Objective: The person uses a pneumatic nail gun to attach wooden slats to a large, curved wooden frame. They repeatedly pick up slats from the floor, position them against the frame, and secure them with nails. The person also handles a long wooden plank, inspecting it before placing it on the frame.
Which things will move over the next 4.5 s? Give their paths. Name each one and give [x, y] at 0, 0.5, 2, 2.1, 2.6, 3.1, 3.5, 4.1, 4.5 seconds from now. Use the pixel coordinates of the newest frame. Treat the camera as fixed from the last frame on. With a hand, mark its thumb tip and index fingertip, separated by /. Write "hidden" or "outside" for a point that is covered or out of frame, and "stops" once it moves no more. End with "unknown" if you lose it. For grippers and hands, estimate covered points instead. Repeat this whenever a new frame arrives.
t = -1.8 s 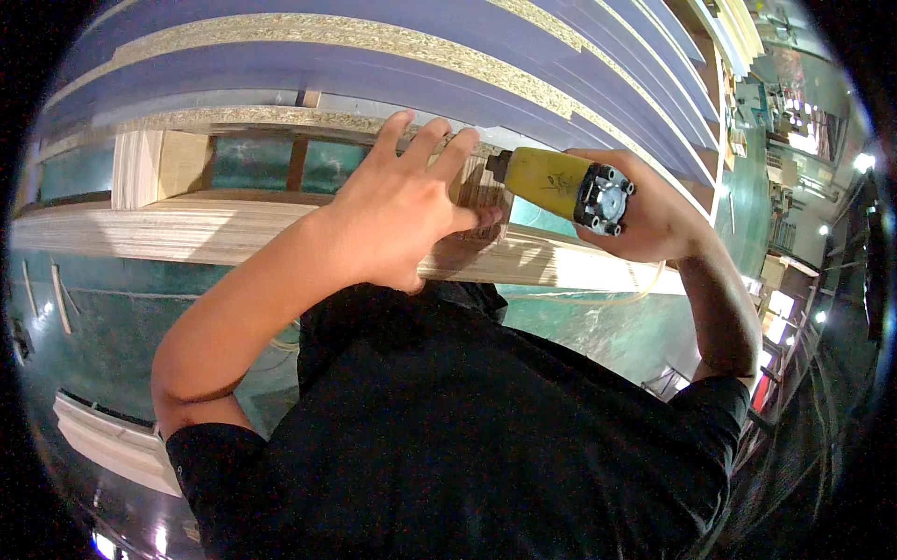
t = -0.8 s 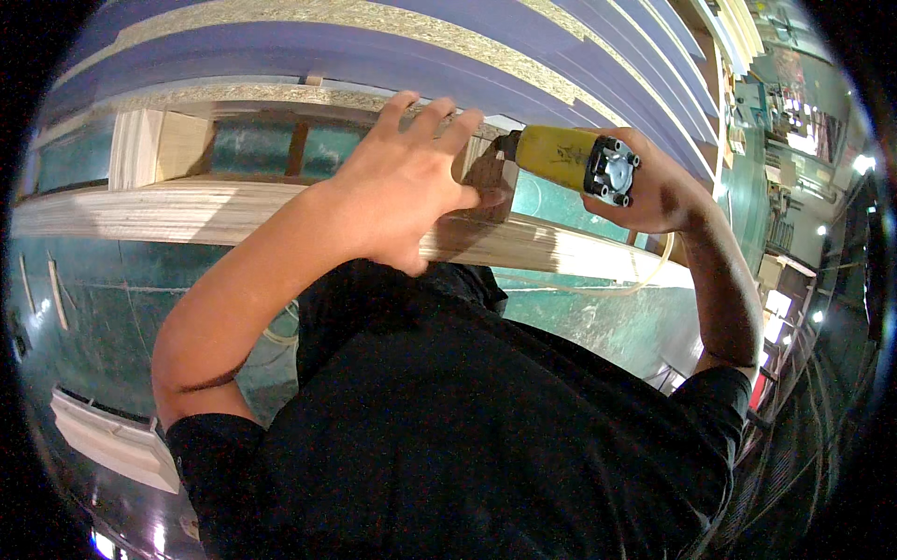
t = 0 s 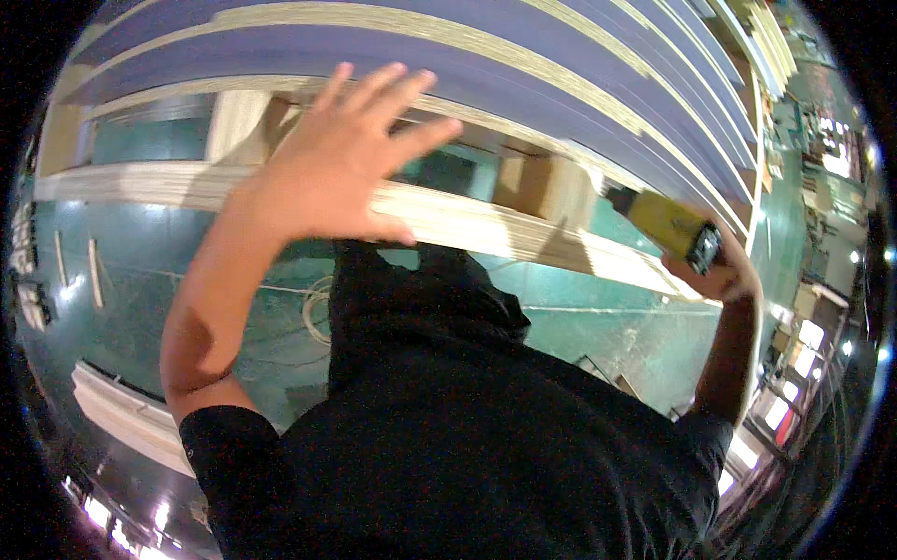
yellow pneumatic nail gun: [667, 225] [440, 128] [327, 74] [335, 90] [237, 266] [271, 258] [209, 254] [143, 271] [125, 269]
left hand: [394, 224]/[452, 119] [206, 213]/[243, 105] [217, 200]/[252, 123] [218, 199]/[250, 123] [100, 225]/[97, 204] unknown
right hand: [668, 264]/[675, 211] [448, 197]/[464, 118] [337, 126]/[343, 89] [341, 145]/[356, 99] [234, 307]/[243, 246] [258, 272]/[269, 267] [202, 268]/[209, 272] [135, 280]/[139, 282] [121, 269]/[122, 278]

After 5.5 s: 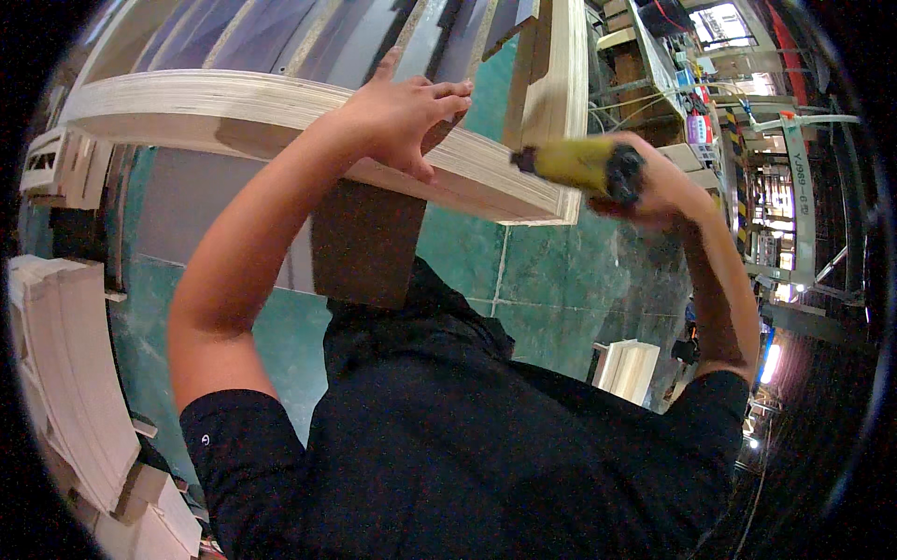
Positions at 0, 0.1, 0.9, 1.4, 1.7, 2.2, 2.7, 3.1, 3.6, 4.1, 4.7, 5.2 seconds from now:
yellow pneumatic nail gun: [580, 167] [547, 135] [515, 108] [519, 129] [505, 125] [495, 104] [450, 86] [447, 81] [457, 87] [449, 136] [361, 53] [348, 46]
left hand: [420, 175]/[464, 99] [422, 172]/[463, 98] [427, 176]/[464, 99] [426, 178]/[470, 102] [392, 164]/[425, 73] [344, 158]/[397, 74] [377, 155]/[410, 83] [370, 155]/[411, 79] [376, 163]/[409, 78] [299, 150]/[344, 53] [284, 141]/[333, 50] [285, 135]/[331, 55]
right hand: [590, 215]/[578, 165] [566, 183]/[550, 137] [517, 152]/[499, 119] [529, 168]/[511, 140] [523, 170]/[504, 145] [515, 155]/[504, 133] [467, 128]/[452, 92] [458, 125]/[440, 98] [464, 132]/[451, 102] [464, 185]/[450, 158] [376, 97]/[360, 73] [349, 92]/[346, 65]

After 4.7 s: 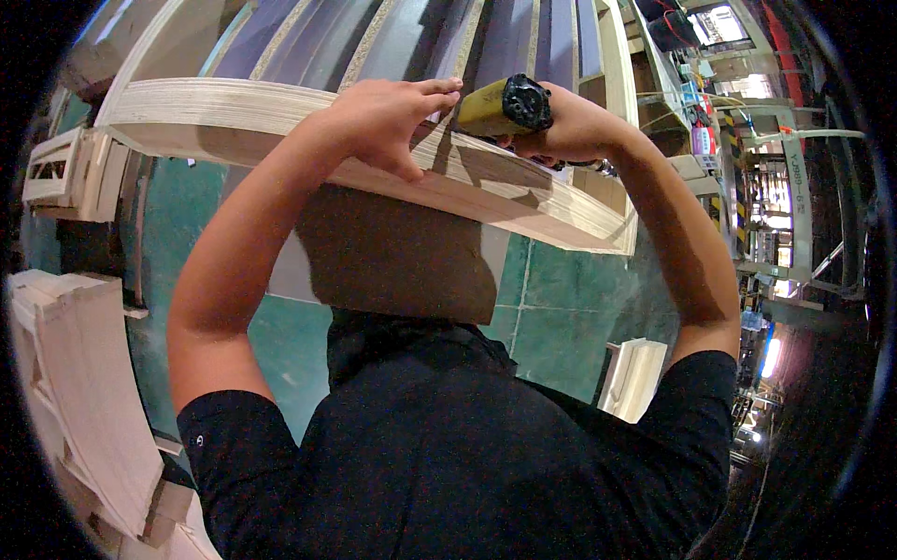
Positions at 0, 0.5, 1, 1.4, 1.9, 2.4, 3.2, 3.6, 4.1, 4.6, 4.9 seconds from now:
yellow pneumatic nail gun: [502, 109] [497, 104] [500, 108] [515, 162] [517, 148] [429, 78] [418, 73] [429, 88] [372, 69] [322, 41] [314, 38]
left hand: [405, 175]/[457, 92] [410, 171]/[453, 96] [409, 174]/[454, 94] [397, 175]/[447, 93] [319, 155]/[370, 59] [331, 156]/[376, 71] [331, 154]/[375, 75] [332, 160]/[378, 78] [259, 144]/[295, 48] [266, 139]/[304, 53] [267, 140]/[304, 56]
right hand: [518, 156]/[497, 127] [503, 151]/[489, 118] [505, 155]/[491, 120] [539, 201]/[525, 179] [535, 196]/[518, 161] [446, 125]/[434, 101] [423, 121]/[412, 87] [436, 137]/[428, 102] [386, 119]/[373, 87] [331, 86]/[323, 69] [326, 84]/[312, 67]

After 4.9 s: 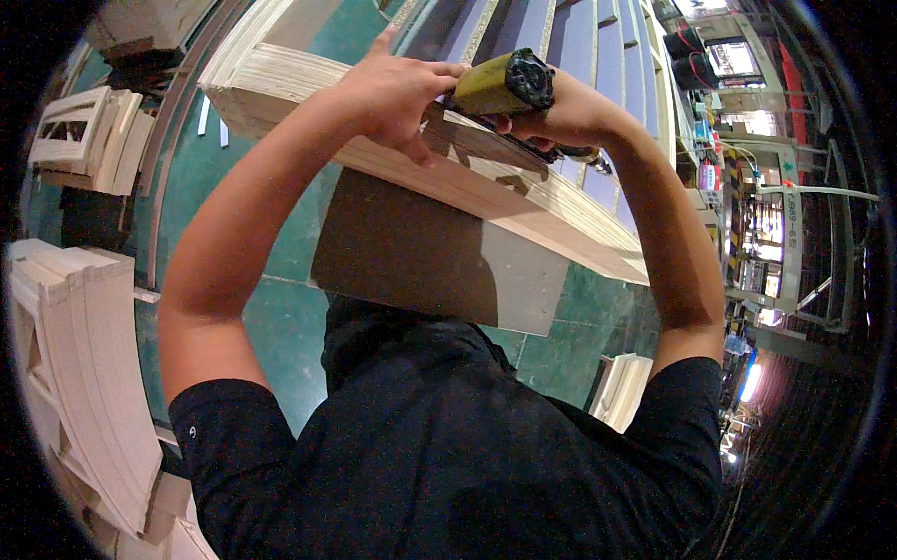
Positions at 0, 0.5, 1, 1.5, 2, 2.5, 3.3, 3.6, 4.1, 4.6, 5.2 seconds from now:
yellow pneumatic nail gun: [502, 85] [504, 88] [505, 110] [477, 58] [419, 35] [418, 33] [606, 242] [604, 358] [571, 401] [634, 378] [680, 339]
left hand: [418, 160]/[462, 87] [417, 160]/[462, 83] [405, 154]/[458, 68] [335, 130]/[386, 35] [349, 132]/[386, 46] [351, 132]/[382, 45] [329, 137]/[375, 39] [353, 97]/[380, 34] [572, 372]/[579, 362] [621, 363]/[632, 360] [677, 327]/[684, 320]
right hand: [510, 135]/[491, 111] [510, 136]/[498, 110] [519, 157]/[500, 127] [490, 112]/[476, 93] [435, 80]/[409, 64] [425, 80]/[408, 63] [602, 280]/[600, 237] [592, 372]/[594, 358] [572, 392]/[570, 392] [645, 374]/[643, 374] [680, 340]/[676, 337]

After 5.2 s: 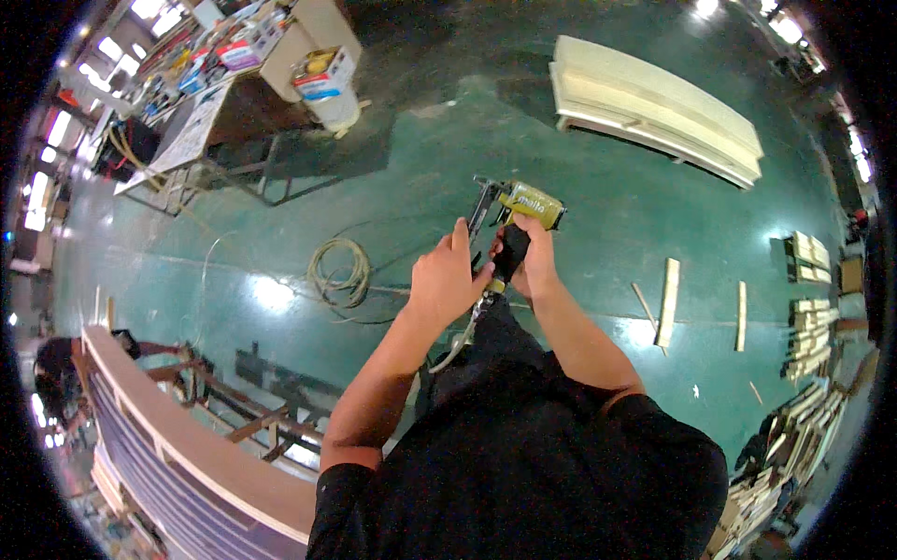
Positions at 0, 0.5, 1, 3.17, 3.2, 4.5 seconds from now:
yellow pneumatic nail gun: [513, 216] [445, 143] [351, 170] [146, 475] [151, 480] [175, 512]
left hand: [479, 259]/[460, 220] [439, 245]/[408, 213] [371, 305]/[337, 249] [199, 486]/[201, 494] [200, 487]/[202, 495] [198, 508]/[201, 522]
right hand: [517, 217]/[508, 223] [464, 139]/[448, 150] [379, 162]/[362, 180] [137, 463]/[143, 473] [142, 466]/[147, 475] [165, 497]/[174, 509]

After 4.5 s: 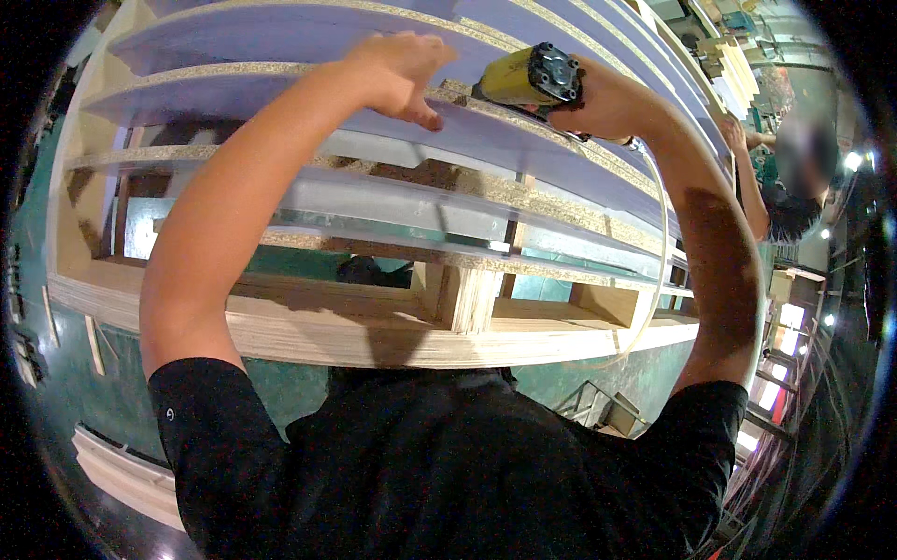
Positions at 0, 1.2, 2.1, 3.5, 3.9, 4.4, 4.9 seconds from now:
yellow pneumatic nail gun: [527, 78] [543, 7] [601, 86] [691, 155] [683, 196] [685, 192] [686, 237]
left hand: [442, 107]/[450, 60] [464, 38]/[462, 9] [449, 49]/[457, 29] [613, 140]/[623, 120] [636, 205]/[643, 183] [635, 197]/[638, 179] [650, 237]/[658, 213]
right hand: [547, 125]/[535, 83] [556, 47]/[555, 35] [626, 127]/[619, 111] [696, 183]/[692, 172] [691, 223]/[684, 200] [687, 220]/[682, 199] [692, 261]/[687, 237]

